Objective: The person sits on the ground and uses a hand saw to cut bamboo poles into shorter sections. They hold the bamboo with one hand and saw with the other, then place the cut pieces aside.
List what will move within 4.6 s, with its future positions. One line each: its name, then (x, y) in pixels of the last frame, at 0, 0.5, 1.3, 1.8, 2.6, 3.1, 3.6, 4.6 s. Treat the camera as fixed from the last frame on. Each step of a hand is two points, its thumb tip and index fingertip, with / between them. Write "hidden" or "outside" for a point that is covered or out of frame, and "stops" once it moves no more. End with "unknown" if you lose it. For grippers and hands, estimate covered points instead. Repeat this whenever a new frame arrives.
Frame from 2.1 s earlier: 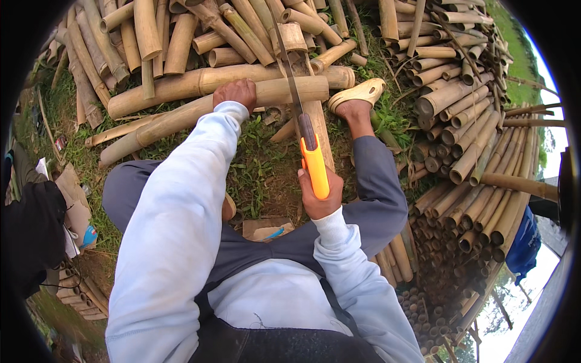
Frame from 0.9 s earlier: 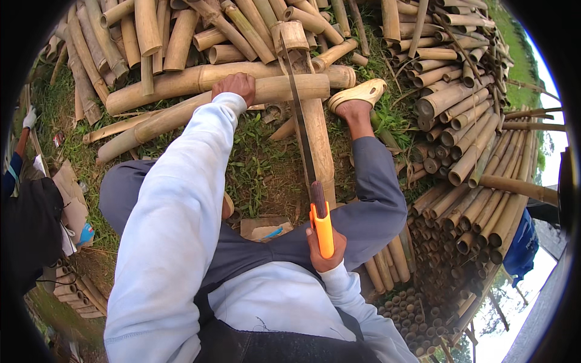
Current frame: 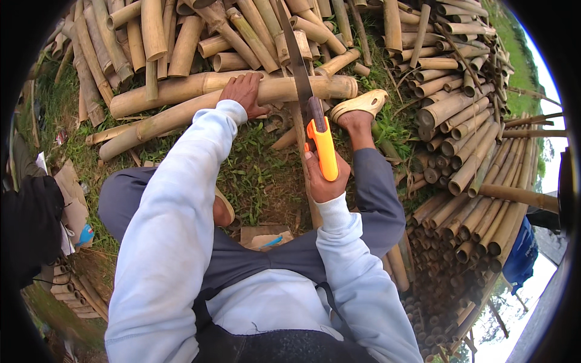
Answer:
hand saw with orange handle: (306, 93) (306, 109) (300, 102) (297, 87) (312, 185) (304, 141) (310, 160) (318, 160)
left hand: (268, 108)/(259, 78) (263, 103)/(255, 83) (264, 104)/(256, 85) (266, 103)/(258, 85) (258, 104)/(249, 85) (259, 97)/(250, 78) stops
right hand: (307, 155)/(311, 150) (307, 170)/(311, 160) (298, 165)/(302, 167) (295, 141)/(297, 144) (310, 235)/(313, 219) (305, 191)/(308, 189) (309, 205)/(312, 198) (313, 196)/(314, 189)

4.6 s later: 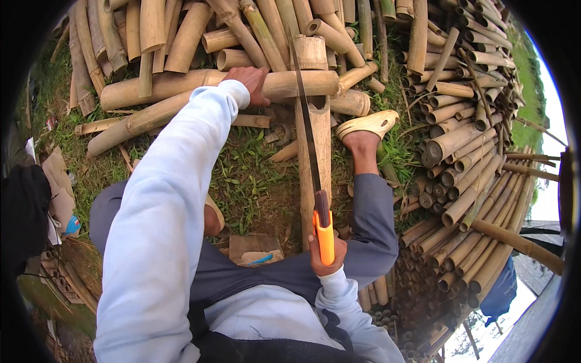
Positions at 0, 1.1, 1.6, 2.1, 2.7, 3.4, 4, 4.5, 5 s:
hand saw with orange handle: (317, 183) (311, 165) (311, 154) (307, 130) (300, 108) (312, 195) (302, 126) (303, 111) (304, 117)
right hand: (308, 221)/(310, 214) (304, 208)/(308, 207) (306, 205)/(309, 201) (302, 187)/(306, 187) (297, 176)/(302, 182) (305, 237)/(308, 227) (298, 185)/(302, 190) stops

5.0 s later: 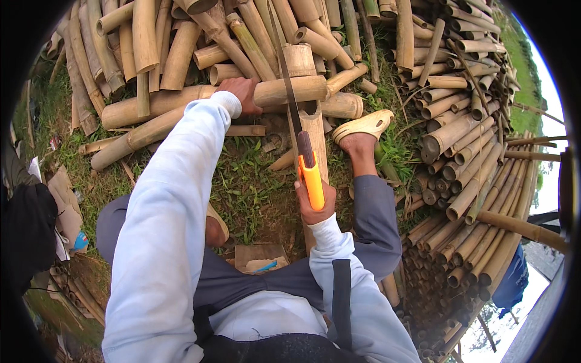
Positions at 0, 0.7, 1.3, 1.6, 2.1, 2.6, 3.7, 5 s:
hand saw with orange handle: (298, 127) (312, 188) (309, 171) (310, 194) (300, 139) (305, 143) (302, 157) (295, 121)
right hand: (298, 191)/(303, 198) (309, 224)/(313, 217) (307, 228)/(311, 230) (309, 247)/(313, 249) (303, 201)/(307, 196) (308, 199)/(312, 193) (300, 212)/(303, 215) (295, 191)/(301, 197)

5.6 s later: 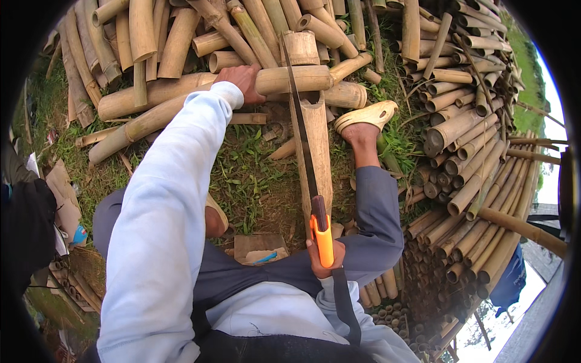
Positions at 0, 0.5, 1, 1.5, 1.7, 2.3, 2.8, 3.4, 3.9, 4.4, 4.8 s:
hand saw with orange handle: (313, 188) (307, 193) (309, 182) (313, 182) (290, 103) (303, 181) (307, 183) (304, 108) (308, 135) (308, 140) (309, 146)
long bamboo pole: (180, 106) (168, 113) (171, 111) (181, 105) (171, 110) (170, 112) (171, 113) (178, 113) (180, 115) (174, 116) (181, 116)
left hand: (258, 95)/(246, 75) (260, 97)/(249, 75) (254, 97)/(243, 75) (251, 97)/(240, 74) (253, 99)/(243, 74) (252, 98)/(242, 74) (253, 99)/(242, 75) (261, 99)/(252, 79) (262, 113)/(250, 87) (259, 107)/(248, 80) (253, 104)/(247, 78)
right hand: (307, 231)/(310, 228) (308, 236)/(310, 235) (308, 227)/(309, 221) (305, 222)/(308, 222) (289, 173)/(294, 178) (300, 220)/(303, 222) (304, 220)/(305, 217) (319, 176)/(318, 176) (315, 207)/(316, 207) (310, 213)/(316, 198) (316, 219)/(321, 205)

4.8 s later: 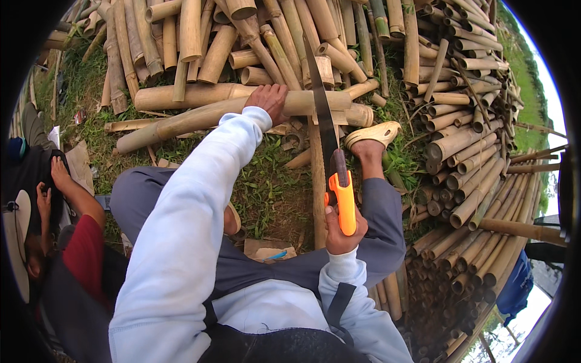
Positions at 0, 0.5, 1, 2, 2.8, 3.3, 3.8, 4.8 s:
hand saw with orange handle: (330, 145) (424, 169) (378, 170) (327, 142) (324, 162) (326, 147) (327, 163) (322, 163)
long bamboo pole: (218, 113) (224, 114) (209, 122) (210, 112) stops
right hand: (330, 211)/(336, 198) (406, 222)/(404, 226) (370, 229)/(372, 226) (329, 195)/(333, 182) (322, 203)/(326, 196) (325, 200)/(329, 191) (326, 210)/(328, 206) (320, 206)/(322, 196)

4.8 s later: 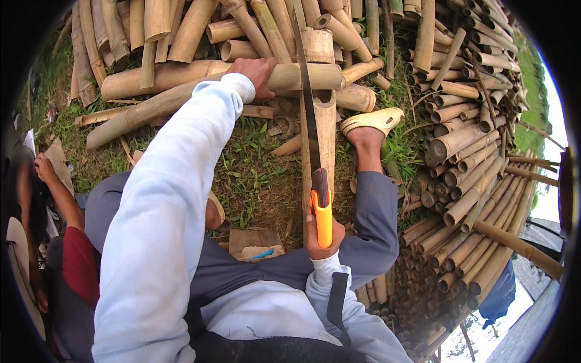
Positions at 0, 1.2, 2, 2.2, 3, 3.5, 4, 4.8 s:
hand saw with orange handle: (315, 162) (313, 101) (324, 175) (315, 170) (315, 114) (316, 159) (314, 141) (317, 156)
right hand: (310, 210)/(313, 199) (304, 170)/(307, 177) (308, 230)/(311, 229) (309, 231)/(311, 231) (309, 179)/(313, 180) (313, 214)/(316, 215) (307, 192)/(309, 193) (307, 211)/(312, 209)

